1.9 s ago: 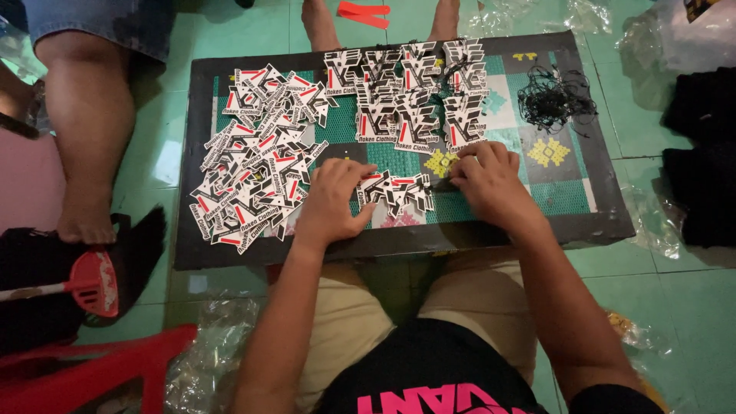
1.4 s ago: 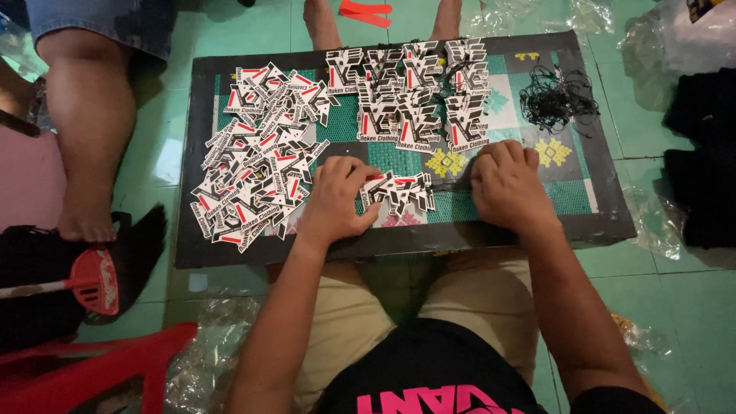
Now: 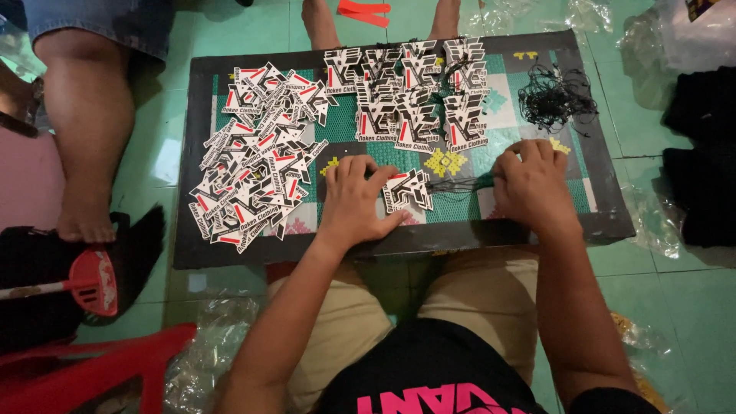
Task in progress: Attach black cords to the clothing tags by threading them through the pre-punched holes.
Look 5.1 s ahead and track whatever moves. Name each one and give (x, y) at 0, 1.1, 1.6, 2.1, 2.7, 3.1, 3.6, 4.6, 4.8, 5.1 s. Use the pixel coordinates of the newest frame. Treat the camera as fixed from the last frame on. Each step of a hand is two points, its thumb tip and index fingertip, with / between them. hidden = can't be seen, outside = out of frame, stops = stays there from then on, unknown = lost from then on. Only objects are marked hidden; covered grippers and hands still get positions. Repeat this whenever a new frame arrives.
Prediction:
white, black and red clothing tag: hidden hidden hidden hidden hidden hidden (288, 172) (383, 184) stops
left hand: (407, 218)/(394, 173) (404, 216)/(395, 174) (402, 216)/(393, 175) (403, 216)/(393, 173) (409, 218)/(391, 173) (334, 181)/(315, 146) (301, 183)/(293, 161) (392, 195)/(383, 172) stops
right hand: (501, 179)/(503, 172) (490, 186)/(490, 181) (503, 183)/(500, 180) (510, 185)/(505, 179) (511, 186)/(507, 181) (508, 182)/(509, 173) (505, 181)/(512, 170) (569, 132)/(579, 123) (567, 121)/(587, 123) (586, 111)/(594, 115)

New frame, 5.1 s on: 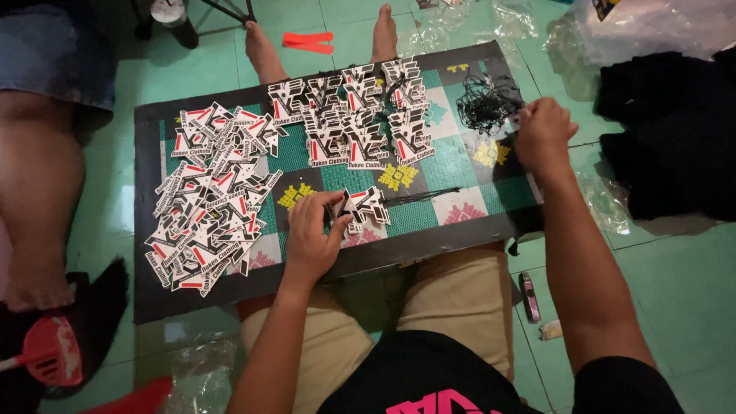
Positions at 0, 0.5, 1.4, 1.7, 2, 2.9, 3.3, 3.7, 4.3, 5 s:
thin black cord: (508, 117) (506, 104) (442, 175) (432, 176) (433, 171) (365, 204) (364, 205) (360, 206) (356, 209) (384, 186)
right hand: (524, 113)/(532, 115) (524, 101)/(516, 97) (447, 176)/(451, 168) (435, 175)/(445, 171) (443, 170)/(446, 165) (366, 209)/(364, 199) (367, 207)/(365, 199) (363, 210)/(362, 199) (361, 213)/(353, 195) (410, 170)/(418, 157)

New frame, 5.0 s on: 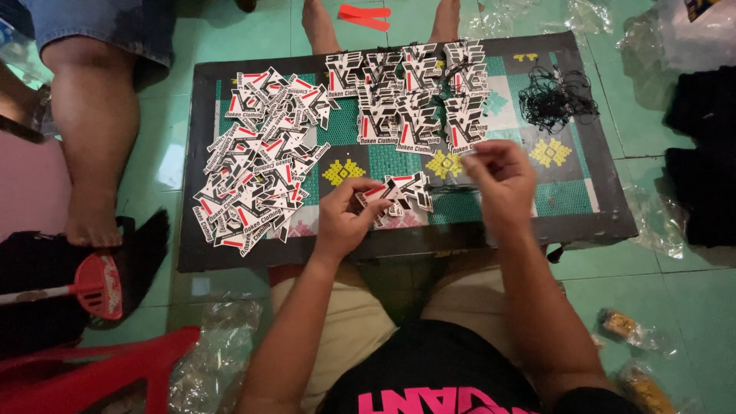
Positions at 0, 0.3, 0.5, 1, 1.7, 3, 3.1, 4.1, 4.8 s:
white, black and red clothing tag: (377, 197) (388, 192) (396, 191) (403, 195) stops
thin black cord: (435, 173) (457, 180) (463, 180) (464, 183) (473, 181) (498, 187) stops
left hand: (390, 202)/(380, 186) (393, 197)/(387, 182) (395, 193)/(391, 181) (416, 223)/(397, 172) (408, 217)/(400, 176) (408, 221)/(398, 175) (403, 222)/(395, 171) (395, 224)/(391, 176) (396, 223)/(391, 177)
right hand: (463, 158)/(474, 146) (497, 167)/(511, 160) (501, 170)/(515, 163) (500, 170)/(511, 164) (516, 165)/(529, 160) (425, 218)/(421, 176) (426, 217)/(421, 175) (426, 227)/(423, 171) (435, 216)/(430, 168)

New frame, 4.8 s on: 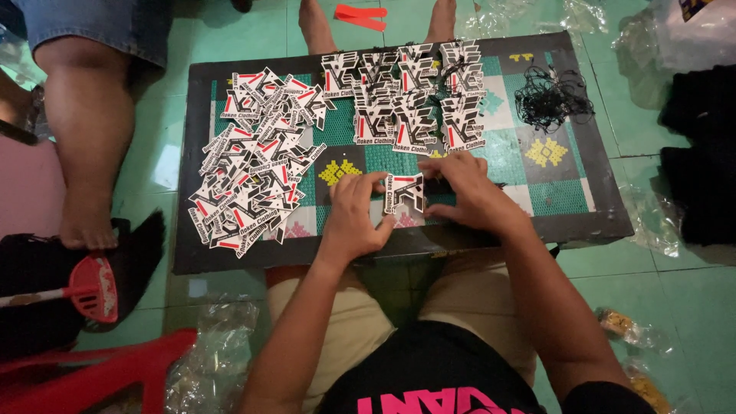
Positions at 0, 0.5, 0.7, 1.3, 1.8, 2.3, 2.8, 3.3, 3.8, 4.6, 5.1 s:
white, black and red clothing tag: hidden hidden hidden hidden hidden (276, 175) (356, 179) (361, 184) stops
thin black cord: hidden hidden hidden hidden hidden hidden hidden hidden (528, 105) (530, 103) (552, 87)
left hand: (391, 222)/(386, 176) (392, 220)/(388, 184) (391, 221)/(388, 185) (386, 212)/(378, 186) (288, 196)/(266, 160) (295, 191)/(276, 157) (374, 194)/(346, 168) (378, 196)/(353, 170) stops
right hand: (431, 215)/(425, 167) (432, 212)/(423, 171) (432, 211)/(423, 172) (446, 197)/(444, 158) (473, 179)/(477, 166) (475, 185)/(478, 170) (505, 157)/(514, 145) (521, 116)/(533, 115) (538, 96)/(541, 102) (543, 92)/(548, 105) (569, 76)/(562, 67)

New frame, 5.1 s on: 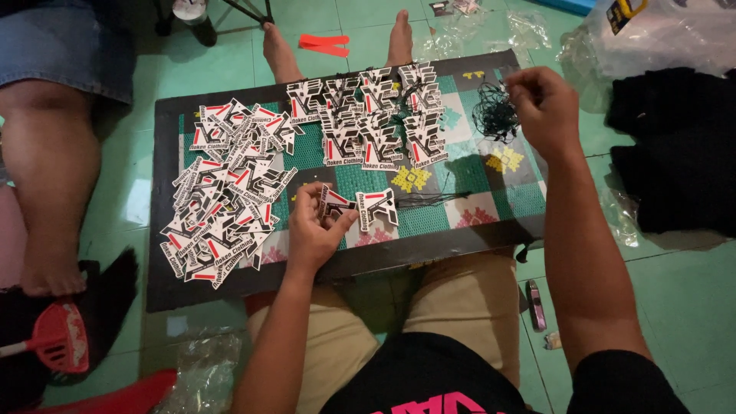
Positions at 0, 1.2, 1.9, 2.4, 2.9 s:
white, black and red clothing tag: (337, 205) (339, 206) (346, 207) (352, 211) (356, 211)
thin black cord: (504, 101) (520, 98) (423, 173) (372, 201) (371, 202)
left hand: (353, 212)/(328, 192) (353, 211)/(336, 195) (349, 215)/(333, 208) (357, 219)/(335, 216) (359, 220)/(343, 217)
right hand: (517, 91)/(510, 83) (546, 90)/(544, 71) (432, 174)/(426, 173) (373, 207)/(372, 189) (371, 205)/(372, 191)

